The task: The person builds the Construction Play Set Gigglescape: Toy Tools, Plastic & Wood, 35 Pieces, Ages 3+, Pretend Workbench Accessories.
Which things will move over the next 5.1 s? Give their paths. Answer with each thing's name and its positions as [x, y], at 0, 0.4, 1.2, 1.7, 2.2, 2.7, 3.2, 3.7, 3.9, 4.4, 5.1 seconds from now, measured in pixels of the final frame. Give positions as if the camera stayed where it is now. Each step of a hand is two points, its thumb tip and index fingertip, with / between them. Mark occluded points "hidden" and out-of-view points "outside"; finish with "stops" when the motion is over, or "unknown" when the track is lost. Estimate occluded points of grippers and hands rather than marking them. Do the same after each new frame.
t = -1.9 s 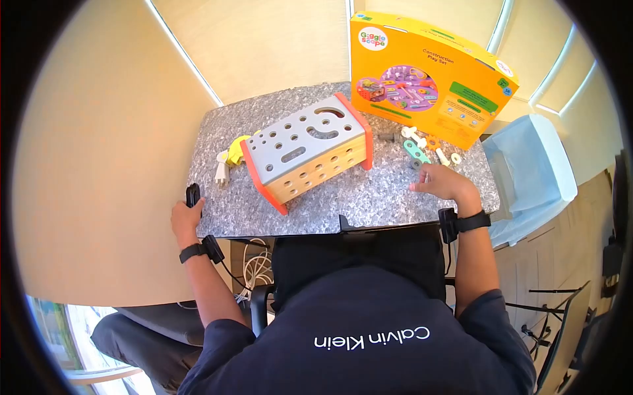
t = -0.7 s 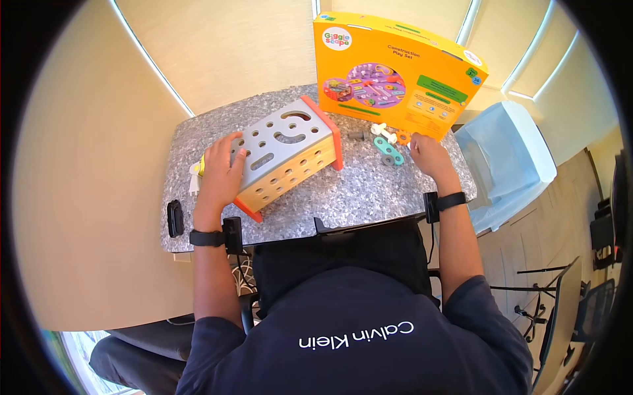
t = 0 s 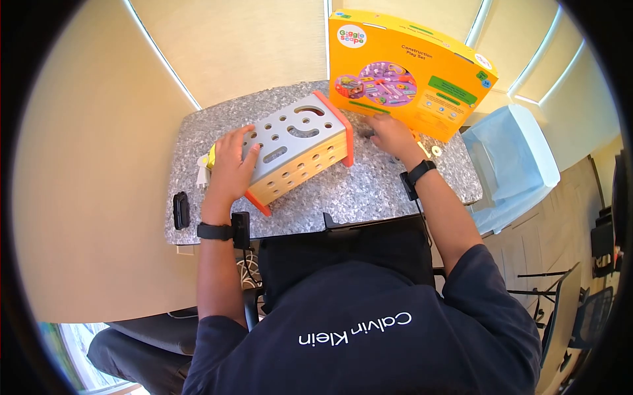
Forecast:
wooden toy workbench with red ends: [295, 151] [294, 150] [294, 151] [295, 151] [295, 151] [288, 150] [290, 148] [281, 135] [274, 131] [306, 124] [320, 142]
gray toy bolt: [366, 132] [370, 137] [336, 170] [322, 164] [317, 159] hidden hidden hidden hidden [275, 108] [293, 127]
gray toy nut: [396, 158] [396, 158] [396, 158] [396, 158] [396, 158] [393, 156] [390, 155] [387, 153] [385, 155] [382, 159] [384, 139]
left hand: [255, 143]/[251, 125] [256, 145]/[251, 126] [258, 145]/[251, 125] [258, 145]/[251, 125] [258, 145]/[251, 126] [340, 165]/[334, 130] [315, 155]/[333, 122] [304, 137]/[307, 92] [299, 129]/[292, 82] [265, 108]/[250, 89] [276, 98]/[283, 100]
right hand: [374, 136]/[366, 121] [377, 139]/[373, 132] [336, 183]/[348, 172] [322, 175]/[335, 165] [313, 164]/[336, 158] [393, 157]/[395, 142] [395, 151]/[391, 138] [389, 152]/[386, 144] [391, 153]/[387, 145] [384, 158]/[381, 152] [384, 139]/[378, 130]

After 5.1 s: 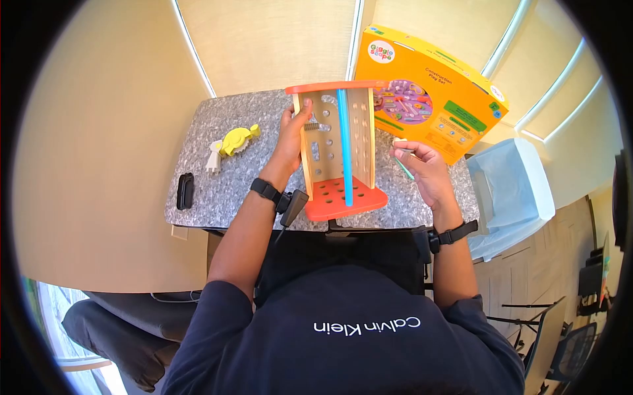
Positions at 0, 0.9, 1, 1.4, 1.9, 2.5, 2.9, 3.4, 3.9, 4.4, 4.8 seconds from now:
gray toy nut: [401, 150] [358, 148] [358, 147] [328, 140] [320, 131] [320, 135] stops
left hand: [306, 96]/[309, 100] [310, 104]/[307, 104] [312, 107]/[308, 106] [311, 118]/[307, 104] [312, 119]/[308, 103] [292, 111]/[314, 115] [299, 114]/[316, 110] [294, 114]/[318, 117] [296, 116]/[308, 109] stops
right hand: [399, 151]/[395, 142] [354, 153]/[353, 146] [349, 151]/[348, 146] [325, 146]/[333, 131] [323, 135]/[324, 128] [323, 119]/[322, 139] [318, 119]/[323, 146] [320, 121]/[326, 149] [317, 123]/[313, 130] [318, 127]/[312, 129] [318, 130]/[314, 127]

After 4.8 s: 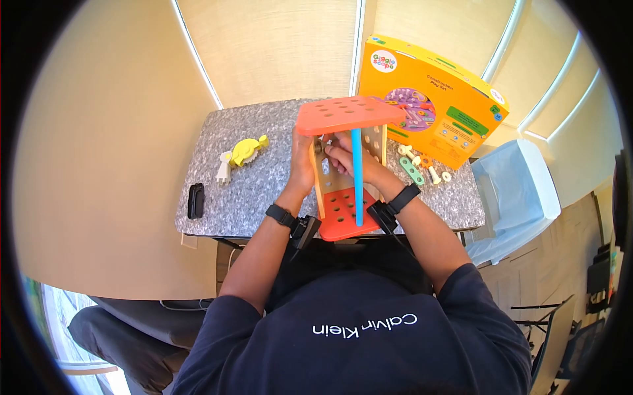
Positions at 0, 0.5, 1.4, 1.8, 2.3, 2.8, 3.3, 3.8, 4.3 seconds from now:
left hand: [305, 127]/[319, 119] [302, 124]/[328, 126] [301, 127]/[324, 122] [302, 130]/[322, 124] [300, 129]/[319, 125] [308, 131]/[321, 125] [308, 134]/[318, 127] [310, 134]/[320, 125] [308, 135]/[325, 133]
right hand: [326, 140]/[321, 137] [326, 137]/[324, 146] [324, 138]/[324, 149] [323, 142]/[323, 150] [322, 141]/[324, 153] [322, 139]/[321, 150] [319, 147]/[316, 153] [320, 145]/[315, 141] [319, 149]/[318, 153]

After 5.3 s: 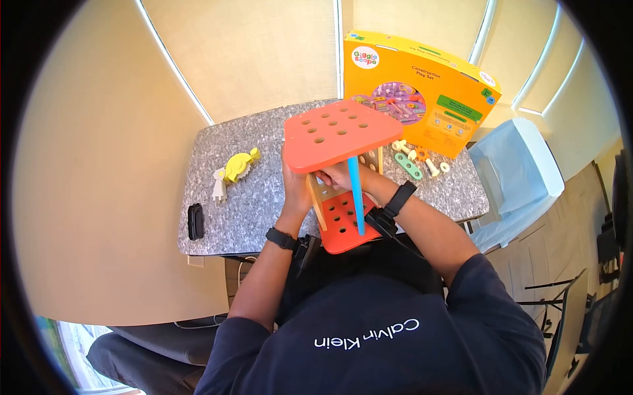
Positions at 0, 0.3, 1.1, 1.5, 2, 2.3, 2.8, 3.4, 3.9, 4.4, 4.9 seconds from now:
wooden toy workbench with red ends: [342, 166] [344, 165] [298, 150] [310, 152] [319, 159] [320, 161] [329, 158] [331, 161] [330, 163] [320, 157] [320, 157]
orange toy gear: [422, 154] [422, 154] [422, 154] [422, 154] [422, 154] [422, 154] [422, 154] [423, 153] [427, 152] [368, 148] [349, 159]
white toy bolt: [432, 168] [432, 168] hidden hidden [431, 163] [431, 165] [429, 165] [427, 150] [432, 147] [393, 165] [375, 159]
left hand: [298, 153]/[307, 141] [310, 161]/[300, 140] [328, 170]/[289, 124] [346, 170]/[311, 130] [365, 178]/[362, 143] [364, 179]/[365, 145] [311, 179]/[287, 124] [311, 190]/[281, 137] [297, 160]/[281, 140] [366, 161]/[358, 140] [342, 161]/[338, 149]
right hand: [306, 157]/[317, 174] [316, 160]/[324, 182] [426, 157]/[402, 167] [441, 156]/[418, 163] [424, 167]/[426, 173] [435, 167]/[440, 169] [432, 167]/[436, 159] [420, 156]/[429, 147] [422, 153]/[435, 146] [369, 162]/[378, 132] [370, 172]/[370, 137]

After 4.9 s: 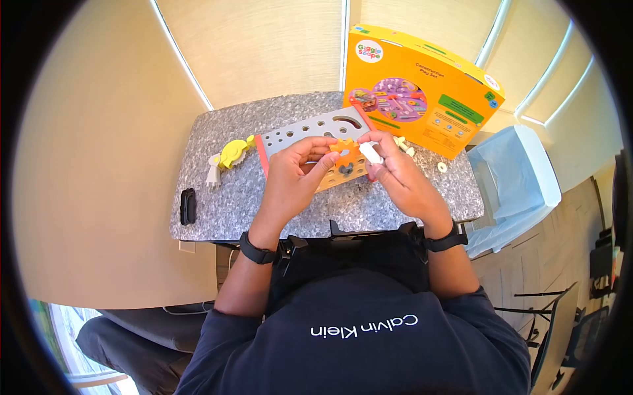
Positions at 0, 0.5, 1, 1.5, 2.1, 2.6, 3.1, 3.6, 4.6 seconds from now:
orange toy gear: [344, 151] [350, 149] [353, 150] [360, 160] [333, 202] [318, 194] [314, 187] stops
white toy bolt: [371, 153] [369, 163] [365, 158] [361, 163] [331, 193] [320, 192] stops
left hand: [337, 153]/[335, 140] [343, 158]/[342, 144] [351, 164]/[349, 149] [345, 165]/[346, 151] [300, 144]/[287, 129] [307, 144]/[286, 121] stops
right hand: [365, 165]/[368, 130] [354, 163]/[371, 152] [357, 153]/[373, 139] [350, 170]/[360, 142] [339, 205]/[331, 196] [321, 197]/[316, 185] [318, 189]/[317, 176] [319, 186]/[326, 174] [319, 187]/[316, 174]

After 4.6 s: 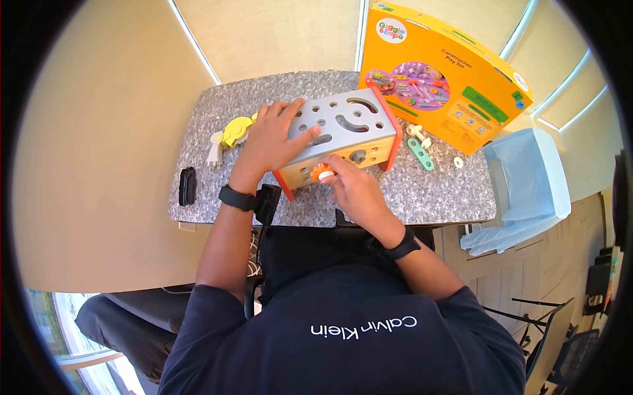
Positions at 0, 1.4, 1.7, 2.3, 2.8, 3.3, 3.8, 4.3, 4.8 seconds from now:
wooden toy workbench with red ends: [336, 139] [335, 137] [335, 137] [333, 137] [319, 132] [318, 140] [325, 138] stops
white toy bolt: [423, 139] [423, 139] [424, 140] [431, 143] [358, 134] [235, 124] [246, 141] [254, 138] hidden
left hand: [316, 128]/[300, 98] [275, 134]/[291, 110] [275, 136]/[291, 110] [274, 136]/[290, 111] [365, 152]/[361, 123] [239, 126]/[232, 97] [250, 139]/[251, 129] [260, 131]/[261, 121] [310, 194]/[253, 131]
right hand: [327, 175]/[325, 160] [434, 153]/[441, 140] [421, 146]/[428, 136] [434, 147]/[439, 138] [364, 142]/[382, 130] [355, 123]/[361, 112] [383, 123]/[392, 107] [387, 128]/[393, 110] [380, 156]/[384, 138]

